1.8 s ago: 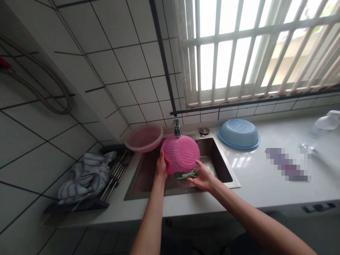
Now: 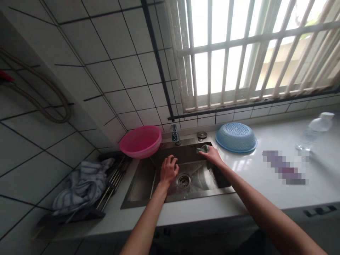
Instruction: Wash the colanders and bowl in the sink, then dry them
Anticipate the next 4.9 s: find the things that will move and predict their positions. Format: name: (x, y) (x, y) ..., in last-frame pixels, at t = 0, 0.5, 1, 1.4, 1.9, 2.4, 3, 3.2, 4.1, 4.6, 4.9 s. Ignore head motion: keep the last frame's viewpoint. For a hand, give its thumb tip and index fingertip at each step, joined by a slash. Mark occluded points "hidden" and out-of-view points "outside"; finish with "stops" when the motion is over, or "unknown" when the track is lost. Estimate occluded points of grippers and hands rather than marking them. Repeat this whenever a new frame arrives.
green cloth: (202, 149) (222, 144) (247, 118) (249, 123) (199, 148) (195, 154) (195, 155) (192, 156) (197, 158) stops
blue colander: (236, 137) (236, 137) (241, 117) (222, 103) (188, 166) (183, 170) (186, 172) (187, 171) (182, 171) stops
left hand: (176, 163)/(178, 160) (175, 167)/(177, 167) (173, 167)/(176, 167) (169, 165)/(171, 163) (165, 161)/(164, 158) (171, 138)/(167, 129) (171, 134)/(171, 129) (173, 152)/(169, 146) (175, 166)/(172, 155) (175, 168)/(176, 157) (174, 168)/(176, 157)
right hand: (201, 151)/(203, 152) (225, 145)/(223, 146) (248, 119)/(248, 118) (238, 119)/(244, 118) (198, 153)/(200, 154) (194, 158)/(194, 158) (194, 158)/(195, 158) (194, 159)/(194, 159) (198, 161)/(196, 161) (196, 161)/(190, 157) (196, 161)/(190, 157)

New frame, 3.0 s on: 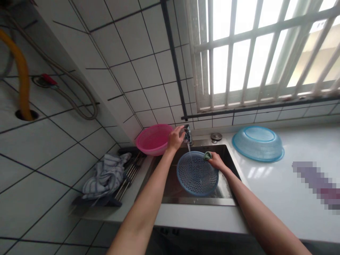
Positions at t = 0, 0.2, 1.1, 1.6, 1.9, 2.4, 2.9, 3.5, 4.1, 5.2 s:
blue colander: (198, 174) (198, 172) (193, 171) (191, 171) (191, 171) (191, 170) (192, 167) (194, 168) (195, 167) (203, 175)
left hand: (183, 133)/(184, 128) (185, 151)/(181, 144) (186, 165)/(183, 154) (185, 167)/(187, 156) (185, 168)/(187, 156) (185, 167)/(186, 155) (182, 165)/(184, 154) (181, 166)/(184, 155) (184, 166)/(185, 155) (181, 159)/(179, 156)
right hand: (207, 160)/(207, 160) (206, 160)/(206, 160) (210, 162)/(208, 162) (208, 162)/(202, 158) (208, 162)/(201, 157) (207, 162)/(202, 158) (209, 162)/(206, 157) (214, 159)/(209, 154) (207, 160)/(198, 155) (216, 161)/(212, 159)

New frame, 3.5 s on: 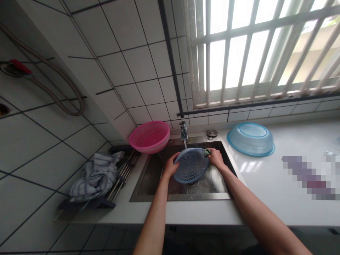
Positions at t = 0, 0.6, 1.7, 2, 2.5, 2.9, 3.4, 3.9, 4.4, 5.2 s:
green cloth: (207, 152) (200, 155) (209, 154) (209, 153) (206, 151) (208, 151) (210, 159) (212, 171) (207, 154) (209, 146)
blue colander: (191, 165) (191, 164) (199, 171) (202, 170) (193, 165) (193, 163) (191, 167) (186, 165) (183, 164) (182, 164)
left hand: (178, 163)/(180, 153) (180, 163)/(181, 152) (178, 157)/(175, 153) (173, 140)/(173, 133) (179, 133)/(183, 123) (177, 147)/(173, 139) (178, 166)/(179, 164) (172, 163)/(173, 161) (168, 160)/(169, 157) (167, 159)/(168, 156)
right hand: (210, 156)/(205, 151) (204, 157)/(195, 152) (212, 157)/(208, 156) (213, 155)/(209, 155) (208, 153)/(201, 149) (210, 154)/(204, 151) (208, 156)/(204, 153) (208, 165)/(205, 163) (208, 144)/(209, 150) (206, 142)/(210, 147)

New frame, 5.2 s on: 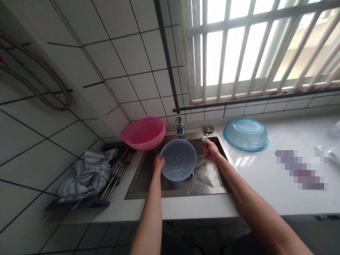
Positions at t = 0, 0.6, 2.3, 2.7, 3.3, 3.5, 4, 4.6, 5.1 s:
green cloth: (205, 142) (194, 147) hidden (201, 152) (187, 151) (180, 156) (186, 150) (185, 151) (189, 149)
blue colander: (178, 160) (179, 165) (184, 169) (191, 161) (201, 162) (195, 154) (200, 160) stops
left hand: (162, 156)/(164, 153) (165, 158)/(167, 154) (174, 160)/(176, 157) (178, 159)/(178, 153) (186, 160)/(186, 153) (179, 151)/(184, 153) (181, 151)/(189, 155) (183, 154)/(185, 152) (183, 152)/(188, 152)
right hand: (202, 138)/(206, 143) (194, 146)/(194, 153) unknown

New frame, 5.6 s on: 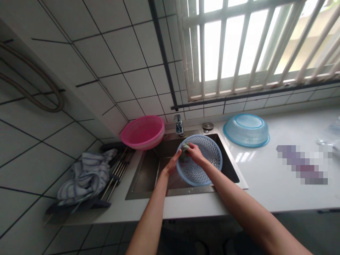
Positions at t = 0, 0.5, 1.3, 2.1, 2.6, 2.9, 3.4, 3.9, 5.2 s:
green cloth: (185, 150) (182, 158) (182, 157) (188, 145) (188, 146) (185, 149) (183, 155) (181, 154) (184, 151)
left hand: (182, 150)/(188, 150) (181, 150)/(187, 151) (180, 149)/(186, 152) (181, 149)/(186, 147) (182, 151)/(187, 150) (181, 152)/(186, 150) (189, 163)/(187, 150) (188, 161)/(185, 147) (182, 151)/(188, 152)
right hand: (185, 149)/(184, 149) (181, 155)/(181, 156) (183, 154)/(181, 153) (186, 145)/(186, 146) (186, 146)/(187, 147) (185, 148)/(185, 149) (183, 152)/(183, 154) (182, 151)/(183, 154) (185, 151)/(184, 151)

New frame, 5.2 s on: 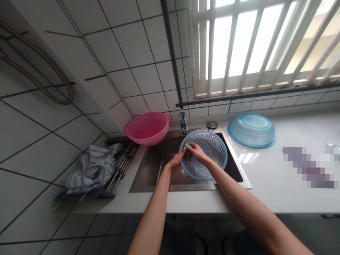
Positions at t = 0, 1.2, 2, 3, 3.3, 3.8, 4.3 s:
green cloth: (188, 148) (200, 140) (188, 150) (197, 146) (186, 154) (187, 153) (197, 140)
blue colander: (203, 155) (204, 155) (201, 160) (198, 155) (196, 154) (200, 160) (202, 157)
left hand: (185, 148)/(191, 149) (192, 156)/(190, 144) (186, 148)/(189, 146) (182, 145)/(184, 141) (181, 144)/(183, 141) (186, 148)/(189, 146) (188, 150)/(190, 145)
right hand: (188, 148)/(187, 148) (201, 137)/(199, 137) (190, 153)/(186, 150) (198, 149)/(196, 147) (190, 158)/(187, 157) (190, 157)/(184, 154) (196, 141)/(195, 139)

